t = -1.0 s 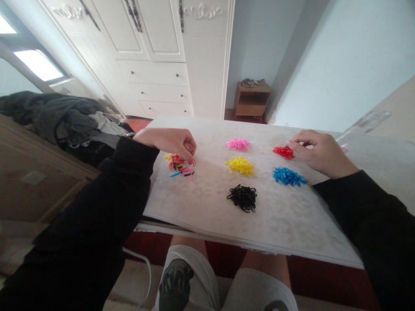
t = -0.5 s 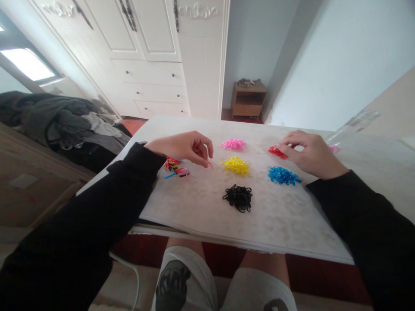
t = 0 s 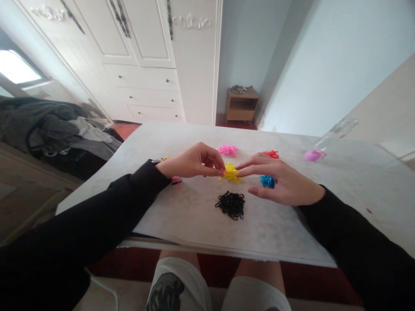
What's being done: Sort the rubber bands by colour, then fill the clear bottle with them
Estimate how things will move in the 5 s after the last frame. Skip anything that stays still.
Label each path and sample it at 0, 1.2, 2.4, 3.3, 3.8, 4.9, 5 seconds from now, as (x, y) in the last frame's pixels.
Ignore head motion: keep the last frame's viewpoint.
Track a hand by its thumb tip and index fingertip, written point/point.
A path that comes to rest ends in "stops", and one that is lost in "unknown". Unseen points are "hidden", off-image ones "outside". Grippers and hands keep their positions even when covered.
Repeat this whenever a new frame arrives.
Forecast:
small bunch of pink and mixed rubber bands: (224, 174) (221, 170) (219, 169) (220, 169) (225, 168) (227, 157) (225, 156)
black rubber band: hidden hidden hidden hidden hidden (227, 174) (233, 180)
left hand: (224, 175)/(223, 173) (221, 174)/(219, 172) (221, 175)/(218, 172) (221, 173)/(219, 168) (226, 173)/(224, 169) (231, 162)/(228, 162) (229, 160)/(226, 159)
right hand: (246, 190)/(235, 179) (281, 142)/(278, 152) (280, 144)/(278, 153) (265, 156)/(264, 162) (244, 190)/(236, 181) (239, 199)/(225, 184) (241, 199)/(232, 191)

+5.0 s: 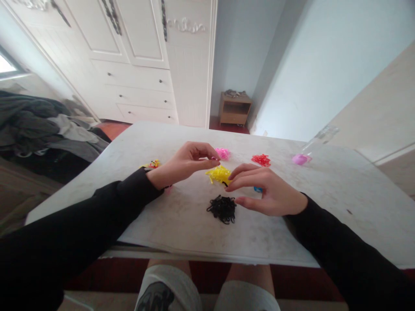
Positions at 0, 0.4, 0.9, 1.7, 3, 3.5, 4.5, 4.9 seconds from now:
small bunch of pink and mixed rubber bands: (217, 159) (211, 152) (208, 150) hidden hidden hidden hidden hidden
black rubber band: (225, 184) (227, 201) hidden hidden hidden hidden hidden hidden
small bunch of mixed rubber bands: hidden hidden hidden hidden (197, 168) (216, 176) stops
left hand: (221, 164)/(218, 163) (215, 156)/(209, 151) (209, 153)/(208, 149) (168, 164)/(167, 164) (198, 173)/(193, 170) (218, 182)/(214, 177) (215, 179)/(210, 175) (219, 180)/(213, 177)
right hand: (233, 203)/(224, 195) (235, 214)/(229, 208) (234, 213)/(231, 208) (237, 208)/(235, 206) (234, 194)/(232, 194) (230, 203)/(214, 181) (255, 163)/(267, 180) (251, 166)/(252, 171)

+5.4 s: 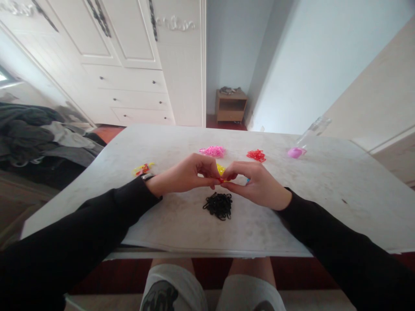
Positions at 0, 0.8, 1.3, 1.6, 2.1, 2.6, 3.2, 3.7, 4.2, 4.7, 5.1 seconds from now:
small bunch of mixed rubber bands: (219, 181) (219, 178) (217, 176) (215, 172) (215, 171) (215, 170) (216, 171) (216, 172) (216, 171) (213, 170) (211, 165)
red rubber band: (222, 181) (223, 177) (224, 176) (233, 162) (261, 152) hidden hidden hidden hidden hidden hidden
left hand: (222, 185)/(217, 183) (221, 181)/(219, 180) (222, 179)/(217, 176) (217, 175)/(213, 174) (217, 173)/(215, 173) (217, 175)/(215, 173) (218, 174)/(216, 173) (220, 177)/(218, 176) (219, 177)/(215, 175) (214, 172)/(213, 172) (212, 167)/(212, 167)
right hand: (221, 184)/(224, 183) (227, 178)/(226, 182) (231, 179)/(231, 182) (241, 163)/(243, 167) (264, 151)/(264, 153) (261, 151)/(260, 153) (255, 152)/(252, 152) (228, 191)/(215, 181) (231, 181)/(220, 173) (270, 144)/(265, 151) (267, 144)/(265, 151)

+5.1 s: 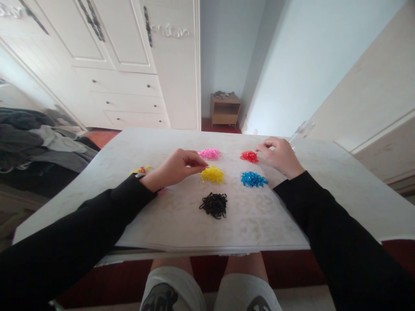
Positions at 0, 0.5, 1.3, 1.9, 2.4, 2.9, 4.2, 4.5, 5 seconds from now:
small bunch of mixed rubber bands: (206, 167) (206, 170) (206, 167) (209, 166) (199, 155) hidden hidden hidden hidden
small bunch of red rubber bands: hidden hidden hidden hidden hidden hidden (159, 170) (169, 168) (200, 178)
left hand: (207, 169)/(208, 169) (206, 170)/(211, 159) (207, 168)/(208, 163) (210, 168)/(209, 163) (201, 155)/(201, 152) (188, 148)/(189, 145) (158, 175)/(156, 172) (169, 175)/(168, 167) (201, 183)/(202, 171)
right hand: (259, 146)/(258, 153) (256, 148)/(257, 155) (246, 155)/(246, 159) (219, 191)/(209, 180) (220, 184)/(216, 181) (222, 182)/(221, 184) (224, 183)/(223, 186) (224, 184)/(222, 187) (218, 198)/(204, 182)

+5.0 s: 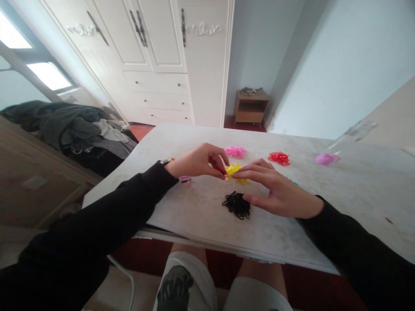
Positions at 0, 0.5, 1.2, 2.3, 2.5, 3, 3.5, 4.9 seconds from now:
small bunch of red rubber bands: (225, 175) (229, 178) (230, 173) (236, 183) (236, 184) (236, 186) (237, 187) (235, 181)
left hand: (226, 180)/(227, 169) (230, 181)/(231, 171) (232, 181)/(236, 167) (237, 186)/(230, 179) (239, 186)/(232, 179) (239, 193)/(234, 187) (241, 191)/(234, 185) (240, 186)/(229, 179)
right hand: (243, 198)/(230, 180) (240, 202)/(226, 184) (242, 200)/(227, 181) (242, 185)/(238, 182) (240, 187)/(236, 185) (238, 190)/(235, 188) (239, 188)/(239, 190) (241, 186)/(234, 181)

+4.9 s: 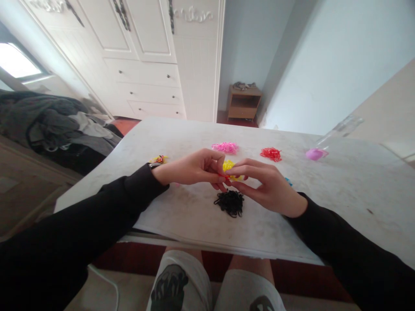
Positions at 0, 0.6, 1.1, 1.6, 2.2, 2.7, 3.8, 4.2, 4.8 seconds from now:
small bunch of red rubber bands: (227, 179) (229, 182) (275, 152) hidden hidden hidden hidden hidden hidden
small bunch of yellow and red rubber bands: hidden hidden hidden hidden hidden hidden (164, 154) (172, 151) (178, 149)
left hand: (232, 183)/(220, 176) (231, 186)/(221, 177) (214, 152)/(207, 146) (191, 141)/(186, 140) (190, 143)/(186, 143) (181, 142)/(179, 142) (167, 156)/(168, 154) (173, 156)/(176, 151) (179, 152)/(179, 149)
right hand: (233, 184)/(225, 178) (236, 182)/(232, 185) (276, 150)/(277, 151) (277, 148)/(276, 148) (265, 159)/(266, 154) (267, 156)/(266, 152) (270, 151)/(269, 152) stops

